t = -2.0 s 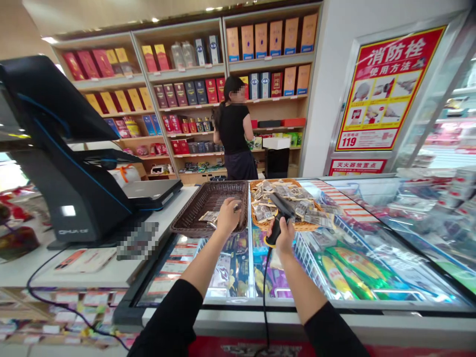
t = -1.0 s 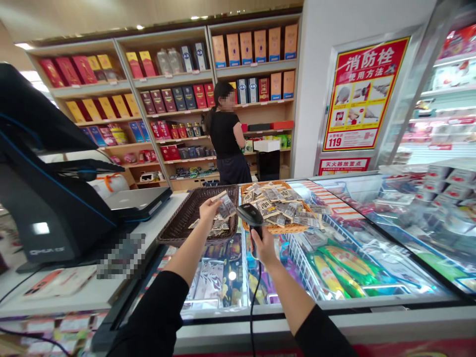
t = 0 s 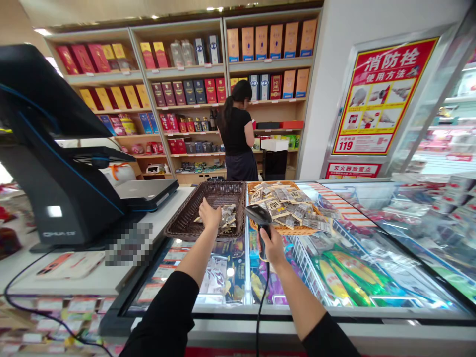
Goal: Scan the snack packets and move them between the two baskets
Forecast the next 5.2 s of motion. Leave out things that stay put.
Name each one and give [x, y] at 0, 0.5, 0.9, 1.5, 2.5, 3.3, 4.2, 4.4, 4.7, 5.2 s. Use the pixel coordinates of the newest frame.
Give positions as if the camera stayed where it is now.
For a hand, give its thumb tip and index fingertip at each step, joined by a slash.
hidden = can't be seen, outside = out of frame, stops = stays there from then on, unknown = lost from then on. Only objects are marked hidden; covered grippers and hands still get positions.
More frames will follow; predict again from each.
black and yellow barcode scanner: [260, 216] [286, 211] [254, 218] [246, 225] [291, 212] [249, 223] [249, 223] [263, 216] [272, 214] [268, 213]
small snack packet: hidden [261, 210] [229, 203] [226, 207] hidden hidden hidden hidden hidden hidden
small snack packet: hidden hidden hidden hidden hidden [225, 202] [229, 204] [229, 214] hidden hidden
left hand: [222, 206]/[213, 197] [261, 208]/[251, 211] [228, 197]/[224, 201] [223, 201]/[221, 203] [252, 210]/[262, 203] [222, 203]/[223, 201] [224, 205]/[225, 201] [224, 204]/[220, 194] [251, 202]/[247, 199] [239, 188]/[240, 186]
right hand: [261, 229]/[261, 234] [285, 220]/[281, 226] [257, 231]/[256, 233] [249, 239]/[251, 240] [288, 221]/[284, 225] [252, 235]/[253, 238] [252, 235]/[254, 239] [263, 226]/[263, 233] [271, 222]/[270, 230] [267, 224]/[265, 231]

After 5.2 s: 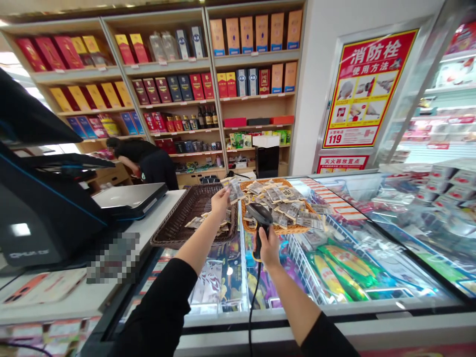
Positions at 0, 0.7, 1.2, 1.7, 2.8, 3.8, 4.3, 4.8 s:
black and yellow barcode scanner: [260, 215] [240, 228] [246, 223] [278, 215] [239, 229] [271, 214] [241, 226] [237, 230]
small snack packet: [234, 189] [220, 208] [220, 212] hidden hidden hidden hidden hidden
small snack packet: hidden hidden hidden hidden hidden [254, 213] [218, 206] [221, 208]
left hand: [230, 190]/[231, 188] [222, 210]/[220, 205] [219, 210]/[213, 203] [264, 215]/[255, 219] [218, 211]/[216, 205] [249, 208]/[245, 211] [216, 211]/[216, 209] [219, 214]/[218, 209]
right hand: [260, 227]/[258, 234] [243, 243]/[244, 245] [249, 236]/[250, 242] [278, 223]/[275, 227] [243, 243]/[243, 245] [272, 224]/[269, 231] [244, 242]/[244, 240] [242, 244]/[241, 244]

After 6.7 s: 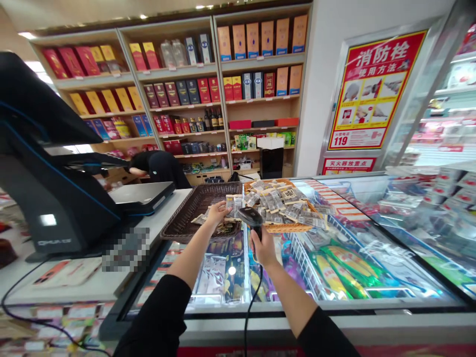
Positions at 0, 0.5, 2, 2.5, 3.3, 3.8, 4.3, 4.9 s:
black and yellow barcode scanner: [250, 217] [242, 224] [282, 213] [242, 223] [250, 220] [268, 215] [267, 214] [244, 222]
small snack packet: hidden hidden [261, 204] [224, 205] [222, 212] hidden hidden hidden
left hand: [235, 208]/[231, 204] [226, 207]/[222, 203] [263, 215]/[257, 195] [226, 208]/[224, 203] [216, 209]/[208, 200] [254, 200]/[251, 199] [257, 202]/[249, 201] [228, 205]/[226, 202]
right hand: [253, 230]/[253, 234] [246, 238]/[246, 240] [280, 223]/[276, 227] [246, 236]/[246, 238] [252, 231]/[253, 237] [269, 223]/[266, 230] [268, 223]/[266, 230] [247, 237]/[246, 237]

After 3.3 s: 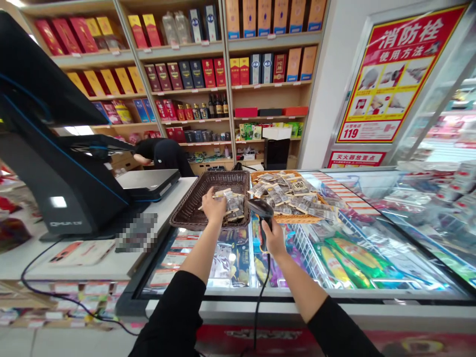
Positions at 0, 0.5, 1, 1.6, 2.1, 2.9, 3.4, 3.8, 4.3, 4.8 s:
black and yellow barcode scanner: [260, 209] [278, 205] [277, 204] [253, 211] [250, 216] [250, 216] [289, 203] [289, 203] [254, 212] [254, 213]
small snack packet: hidden hidden hidden [232, 194] [233, 197] [231, 196] [226, 202] [226, 202] hidden hidden
left hand: [224, 198]/[216, 188] [262, 190]/[259, 189] [265, 192]/[256, 191] [236, 194]/[234, 191] [235, 195]/[234, 194] [233, 193]/[232, 192] [256, 197]/[257, 194] [277, 199]/[270, 203] [233, 199]/[233, 202] [236, 200]/[236, 200]
right hand: [262, 221]/[262, 226] [279, 213]/[274, 220] [278, 213]/[275, 220] [256, 226]/[255, 226] [254, 230]/[252, 230] [254, 229]/[254, 230] [287, 211]/[284, 217] [289, 212]/[282, 213] [257, 226]/[256, 225] [258, 226]/[258, 229]

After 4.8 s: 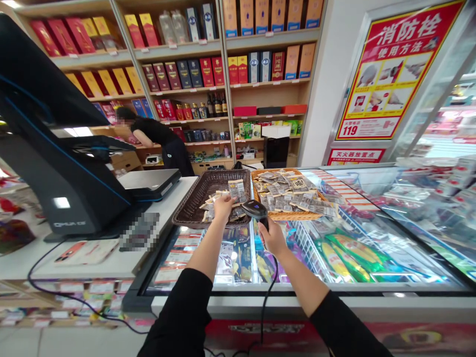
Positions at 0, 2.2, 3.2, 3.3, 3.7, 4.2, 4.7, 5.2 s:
black and yellow barcode scanner: [255, 210] [254, 208] [289, 200] [291, 200] [260, 207] [257, 211] [264, 210] [324, 203]
small snack packet: hidden hidden hidden [268, 187] [237, 194] [237, 193] [232, 199] hidden
left hand: [237, 198]/[237, 198] [237, 195]/[233, 194] [272, 190]/[264, 187] [269, 188]/[266, 190] [238, 197]/[236, 198] [235, 200]/[235, 197] [226, 201]/[221, 190] [288, 197]/[288, 195]
right hand: [259, 223]/[259, 225] [259, 221]/[258, 226] [291, 209]/[286, 215] [290, 209]/[286, 215] [263, 222]/[263, 224] [260, 226]/[260, 228] [266, 221]/[266, 228] [324, 211]/[319, 218]

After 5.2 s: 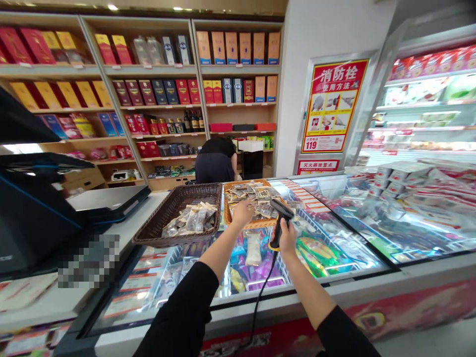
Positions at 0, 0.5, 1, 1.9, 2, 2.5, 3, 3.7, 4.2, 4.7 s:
black and yellow barcode scanner: [282, 210] [283, 210] [243, 213] [233, 223] [235, 222] [251, 213] [275, 208] [231, 221] [233, 222] [280, 209]
small snack packet: hidden hidden [217, 203] [209, 206] [207, 206] hidden hidden hidden hidden hidden
right hand: [281, 218]/[279, 224] [283, 216]/[282, 224] [244, 223]/[245, 229] [235, 235]/[236, 240] [237, 233]/[237, 238] [252, 223]/[251, 230] [274, 216]/[273, 223] [233, 233]/[234, 239] [234, 233]/[235, 240] [279, 217]/[278, 225]

